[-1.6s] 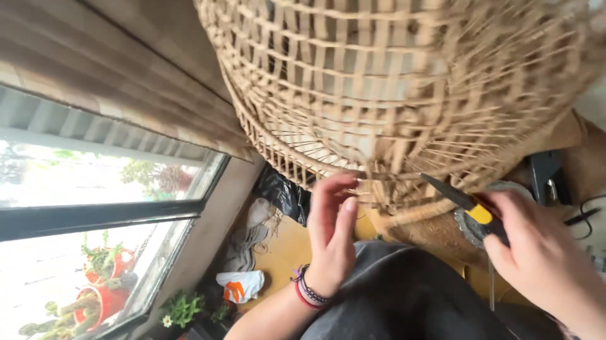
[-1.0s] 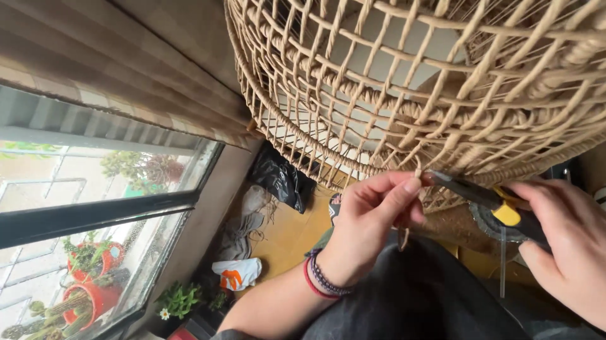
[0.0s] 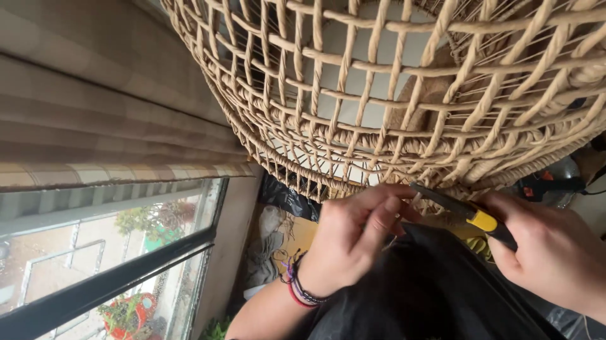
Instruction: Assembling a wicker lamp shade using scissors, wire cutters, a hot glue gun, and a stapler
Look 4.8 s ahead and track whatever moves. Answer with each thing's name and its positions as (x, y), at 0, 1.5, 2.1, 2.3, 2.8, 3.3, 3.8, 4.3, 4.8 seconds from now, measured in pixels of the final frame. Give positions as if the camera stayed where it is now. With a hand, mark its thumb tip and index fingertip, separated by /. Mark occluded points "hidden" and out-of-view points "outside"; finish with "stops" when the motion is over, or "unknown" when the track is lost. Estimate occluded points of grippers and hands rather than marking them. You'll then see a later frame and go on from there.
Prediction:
yellow and black needle-nose pliers: (478, 218) (461, 217) (460, 223) (464, 219) (472, 209) (497, 222) (573, 184) (510, 151) hidden
black plier stapler: (582, 130) (582, 130) (582, 130) (582, 130) (582, 130) (582, 130) (582, 130) (570, 116) outside
loose wicker strand: (405, 200) (416, 207) (421, 213) (421, 211) (422, 207) hidden hidden hidden hidden
left hand: (393, 203)/(416, 199) (414, 212)/(413, 212) (424, 225)/(418, 224) (425, 226)/(417, 224) (427, 225)/(425, 211) (451, 206)/(455, 204) outside/(581, 152) (521, 157)/(516, 139) outside/(580, 126)
right hand: (498, 234)/(480, 208) (474, 239)/(459, 212) (481, 242)/(456, 203) (483, 242)/(462, 199) (490, 230)/(456, 192) (519, 246)/(511, 198) (533, 214)/(563, 169) (555, 136)/(594, 113) outside

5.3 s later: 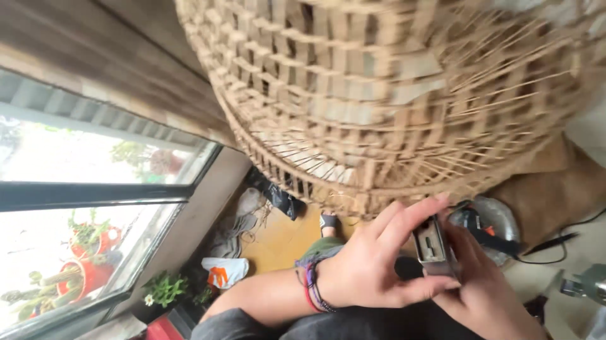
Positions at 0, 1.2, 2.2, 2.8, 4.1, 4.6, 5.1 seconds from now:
yellow and black needle-nose pliers: hidden (270, 17) (270, 17) (270, 17) (270, 17) (270, 17) (380, 136)
black plier stapler: (436, 249) (378, 241) (380, 249) (388, 251) (409, 269) (509, 267) (489, 178)
left hand: (448, 287)/(439, 196) (300, 189)/(311, 189) (298, 189)/(306, 192) (310, 190)/(325, 202) (330, 187)/(331, 183) (553, 315)/(543, 231) (479, 190)/(488, 157)
right hand: (426, 278)/(440, 222) (379, 253)/(383, 217) (385, 264)/(387, 234) (379, 260)/(393, 229) (411, 282)/(420, 248) (472, 289)/(492, 252) (497, 291)/(513, 264)

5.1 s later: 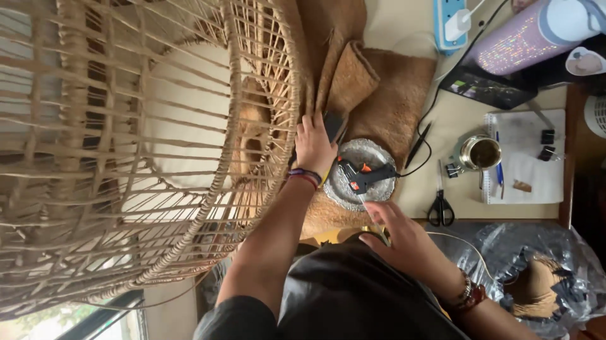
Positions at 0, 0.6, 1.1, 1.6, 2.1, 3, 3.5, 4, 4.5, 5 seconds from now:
yellow and black needle-nose pliers: (196, 171) (314, 158) (351, 208) (266, 282) (228, 309) (202, 313) (200, 312) (205, 317) (202, 308) (199, 311)
black plier stapler: (331, 127) (321, 137) (321, 137) hidden hidden hidden hidden hidden hidden hidden
loose wicker strand: hidden hidden hidden hidden (113, 294) (87, 302) (72, 301) (61, 311) (76, 311) (62, 313)
left hand: (333, 142)/(318, 111) (331, 164)/(325, 149) (334, 223)/(322, 206) outside (105, 316)/(118, 284) (89, 314)/(85, 308) (79, 311)/(65, 312) (49, 321)/(67, 311) (67, 320)/(78, 311) (60, 317)/(60, 315)
right hand: (365, 238)/(366, 205) (353, 247)/(353, 216) (331, 252)/(346, 209) (269, 301)/(260, 287) (276, 323)/(244, 283) (230, 322)/(217, 282) (227, 313)/(214, 282) (215, 309)/(214, 294) (207, 303)/(204, 279) (216, 306)/(206, 283)

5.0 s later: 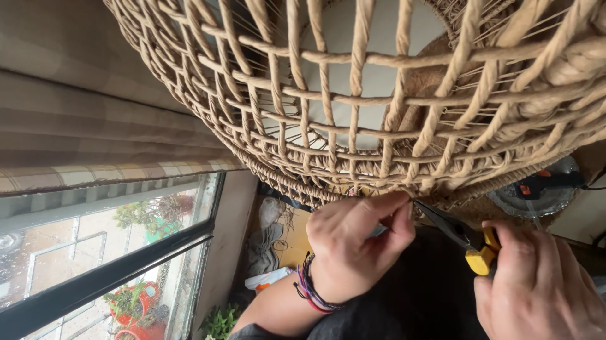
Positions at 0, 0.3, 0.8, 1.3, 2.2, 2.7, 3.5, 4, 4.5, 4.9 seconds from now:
yellow and black needle-nose pliers: (481, 252) (492, 256) (487, 250) (491, 252) (493, 255) (499, 262) (501, 259) (504, 260) (537, 236) (541, 211)
left hand: (408, 204)/(405, 202) (410, 205)/(408, 201) (412, 199)/(407, 192) (416, 200)/(407, 190) (414, 201)/(405, 191) (420, 207)/(411, 201) (419, 201)/(413, 200) (410, 207)/(409, 197) (412, 232)/(403, 199) (421, 219)/(412, 198)
right hand: (500, 253)/(499, 224) (512, 267)/(511, 228) (516, 260)/(508, 227) (513, 276)/(505, 236) (511, 294)/(507, 234) (529, 276)/(517, 238) (517, 253)/(521, 241) (519, 254)/(525, 235) (544, 228)/(552, 186) (547, 209)/(540, 165)

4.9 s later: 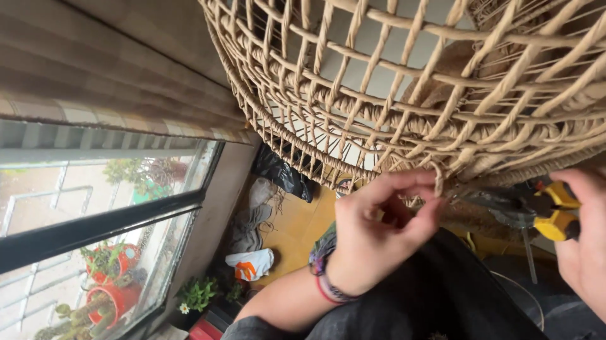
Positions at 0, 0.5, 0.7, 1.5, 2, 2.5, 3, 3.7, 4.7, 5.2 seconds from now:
yellow and black needle-nose pliers: (553, 212) (519, 226) (506, 231) (571, 261) (581, 169) (575, 149) (586, 151) stops
black tweezers: hidden hidden hidden hidden outside outside outside hidden (551, 202) (544, 223)
loose wicker strand: (438, 183) (433, 184) (430, 182) hidden hidden hidden hidden hidden (451, 191) (429, 178)
left hand: (441, 202)/(434, 181) (429, 205)/(425, 191) (429, 201)/(425, 186) outside outside/(591, 134) (584, 141)/(585, 107) (583, 184)/(584, 174) outside (453, 219)/(431, 182) (425, 201)/(427, 172)

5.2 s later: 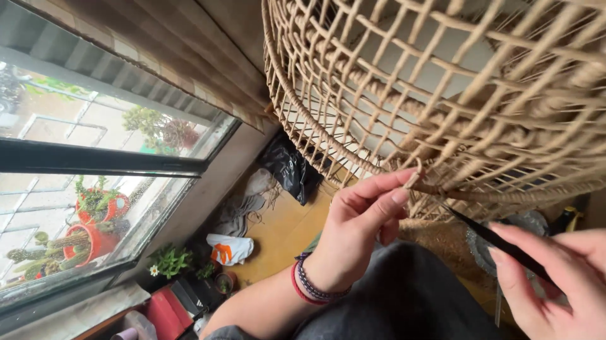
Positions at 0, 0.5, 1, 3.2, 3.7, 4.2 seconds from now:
black tweezers: (502, 246) (459, 225) (456, 230) (442, 230) (437, 230) hidden
left hand: (404, 197)/(413, 175) (403, 201)/(414, 177) (403, 199)/(416, 176) (388, 194)/(405, 176) stops
right hand: (498, 248)/(502, 224) (483, 248)/(475, 224) (483, 258)/(477, 231) (461, 272)/(443, 227) (461, 266)/(447, 218) unknown

